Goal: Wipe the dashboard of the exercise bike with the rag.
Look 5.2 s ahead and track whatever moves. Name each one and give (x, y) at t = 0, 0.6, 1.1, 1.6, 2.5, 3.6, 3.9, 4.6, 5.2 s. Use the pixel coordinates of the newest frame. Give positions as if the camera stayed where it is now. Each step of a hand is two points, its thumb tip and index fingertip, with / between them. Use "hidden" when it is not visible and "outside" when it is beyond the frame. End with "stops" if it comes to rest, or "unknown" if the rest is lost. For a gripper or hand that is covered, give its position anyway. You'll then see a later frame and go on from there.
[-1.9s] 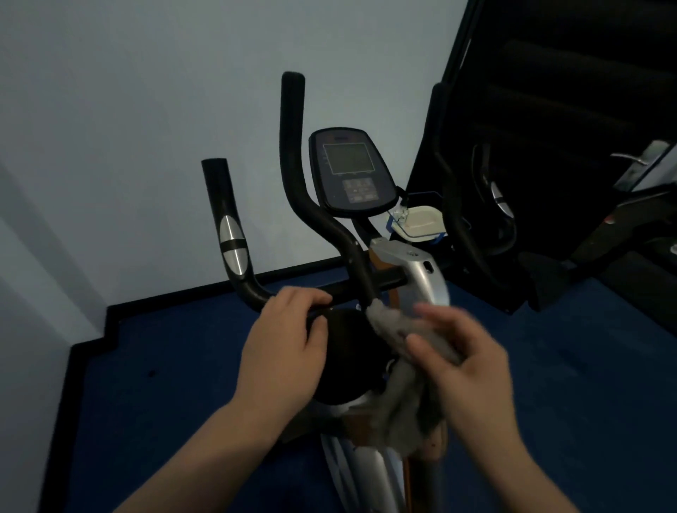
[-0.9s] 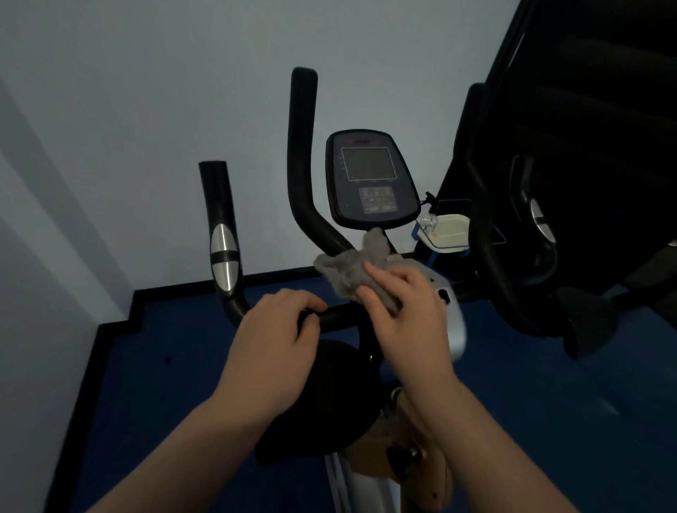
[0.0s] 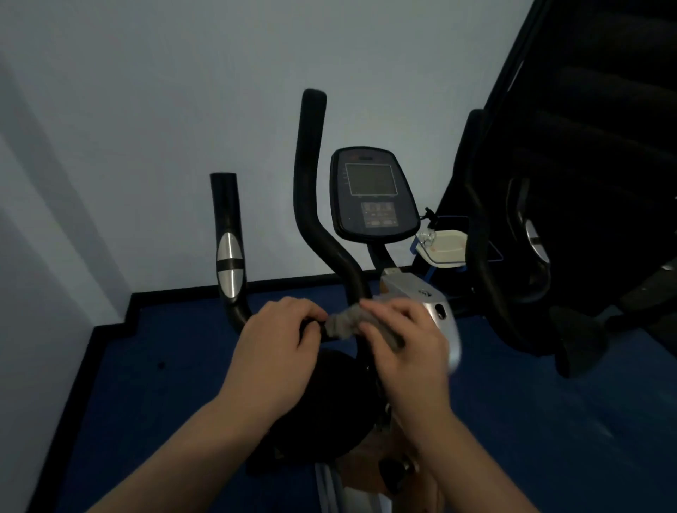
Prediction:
gray cleaning rag: (362, 322) (364, 330) (319, 249) (297, 186) (332, 151) (292, 203) (336, 261) (406, 320) (404, 361)
left hand: (315, 318)/(332, 312) (325, 319)/(337, 299) (227, 184)/(246, 169) (255, 176)/(264, 184) (256, 180)/(265, 188) (249, 191)/(260, 189) (294, 257)/(308, 247) (309, 347)/(331, 319) (307, 355)/(336, 334)
right hand: (366, 329)/(364, 302) (365, 353)/(364, 324) (319, 235)/(315, 218) (298, 199)/(295, 188) (336, 129)/(339, 117) (291, 216)/(284, 213) (337, 281)/(328, 273) (419, 293)/(410, 283) (399, 319)/(379, 303)

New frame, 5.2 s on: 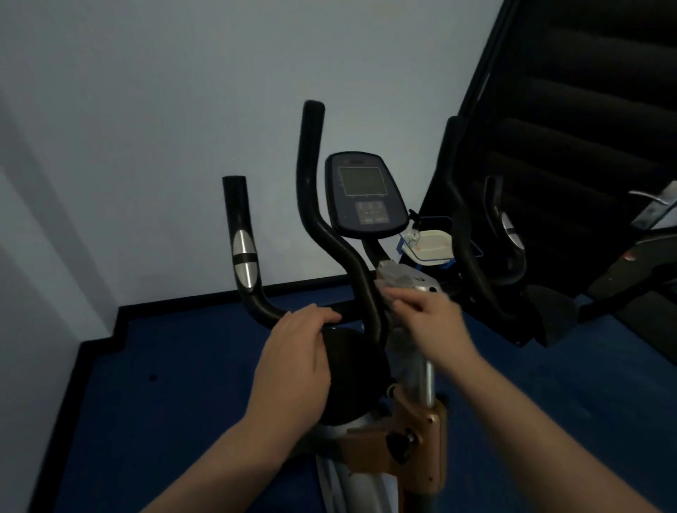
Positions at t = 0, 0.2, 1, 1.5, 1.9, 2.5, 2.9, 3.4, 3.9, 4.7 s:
gray cleaning rag: (400, 333) (351, 260) (274, 308) (247, 298) (224, 221) (226, 191) (239, 190) (284, 292) (316, 304) (294, 299)
left hand: (316, 331)/(340, 311) (302, 325)/(312, 300) (212, 298)/(221, 279) (201, 232)/(211, 214) (204, 197)/(219, 172) (181, 180)/(203, 174) (215, 184)/(233, 168) (244, 242)/(272, 241) (238, 247)/(268, 249) (232, 253)/(260, 250)
right hand: (393, 297)/(375, 284) (355, 264)/(336, 253) (256, 312)/(259, 290) (239, 271)/(256, 287) (220, 219)/(240, 202) (217, 202)/(239, 180) (218, 213)/(244, 189) (294, 282)/(325, 269) (312, 295)/(334, 306) (291, 294)/(332, 302)

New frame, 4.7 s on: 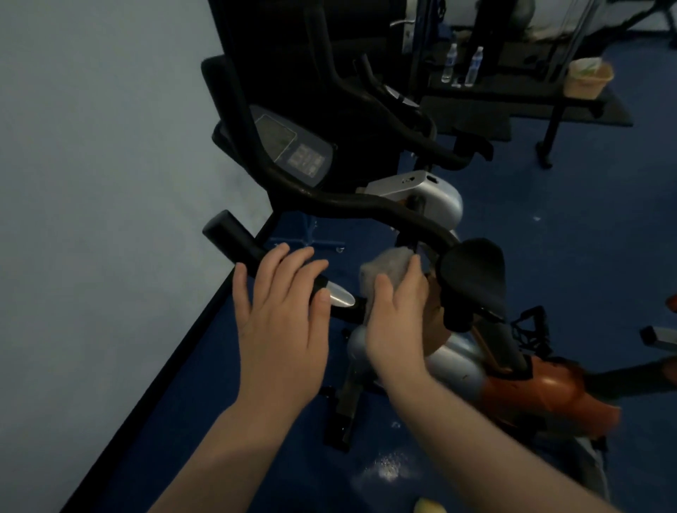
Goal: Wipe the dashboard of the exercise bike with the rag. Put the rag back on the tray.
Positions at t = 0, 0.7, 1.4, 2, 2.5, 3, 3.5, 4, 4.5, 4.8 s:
gray cleaning rag: (383, 273) (348, 288) (324, 270) (373, 286) (398, 313) outside outside outside outside outside
left hand: (319, 286)/(326, 262) (208, 266)/(202, 220) (289, 282)/(290, 238) (324, 303)/(336, 268) (380, 366)/(387, 315) outside/(568, 496) outside outside outside outside
right hand: (386, 269)/(412, 245) (244, 222)/(241, 226) (304, 296)/(310, 257) (380, 277)/(412, 262) (404, 328)/(392, 331) outside outside outside outside outside

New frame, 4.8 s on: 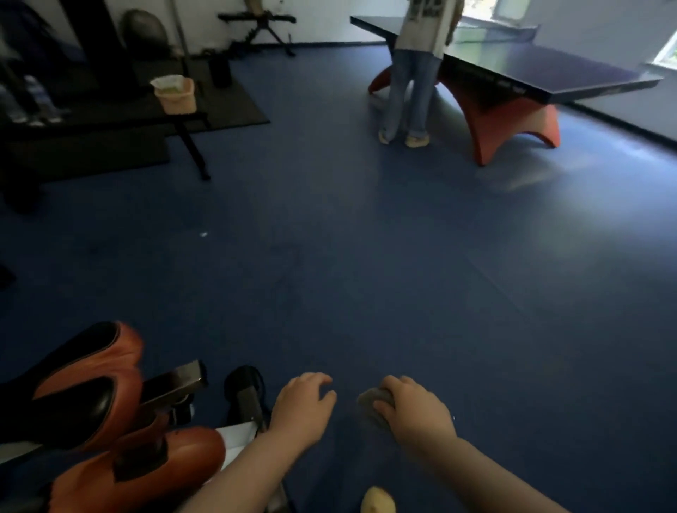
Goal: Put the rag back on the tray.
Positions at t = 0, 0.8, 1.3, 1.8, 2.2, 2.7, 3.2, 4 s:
gray cleaning rag: (373, 405) (285, 239) (207, 195) (142, 171) (54, 186) outside outside outside
left hand: (332, 385)/(331, 373) (260, 251)/(257, 251) (188, 224)/(186, 227) (111, 190)/(105, 196) (22, 213)/(15, 223) outside outside outside
right hand: (376, 395)/(380, 390) (282, 232)/(284, 232) (200, 186)/(203, 185) (134, 166)/(135, 165) (39, 181)/(45, 182) outside outside outside

